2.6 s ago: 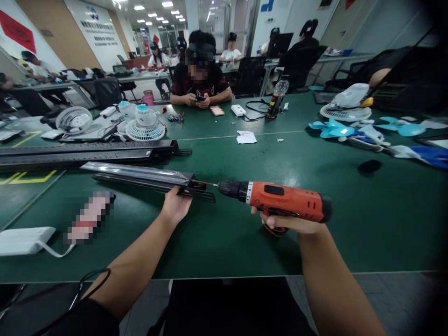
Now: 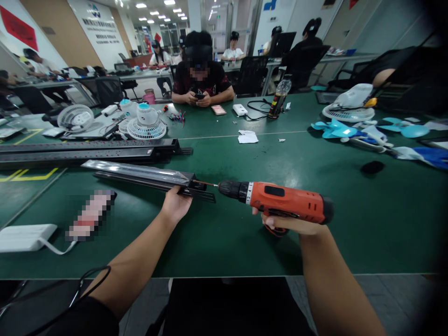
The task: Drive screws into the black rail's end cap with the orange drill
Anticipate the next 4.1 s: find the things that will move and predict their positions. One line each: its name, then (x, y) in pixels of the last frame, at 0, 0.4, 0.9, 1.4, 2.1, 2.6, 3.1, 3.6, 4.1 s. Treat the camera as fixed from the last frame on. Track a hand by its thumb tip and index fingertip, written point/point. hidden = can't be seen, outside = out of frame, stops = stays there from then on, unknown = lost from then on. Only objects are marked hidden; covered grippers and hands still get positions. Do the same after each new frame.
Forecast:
right hand: (263, 220)/(253, 205) (267, 228)/(257, 177) (270, 227)/(257, 179) (267, 223)/(254, 185) (267, 223)/(255, 187) (266, 224)/(257, 215) stops

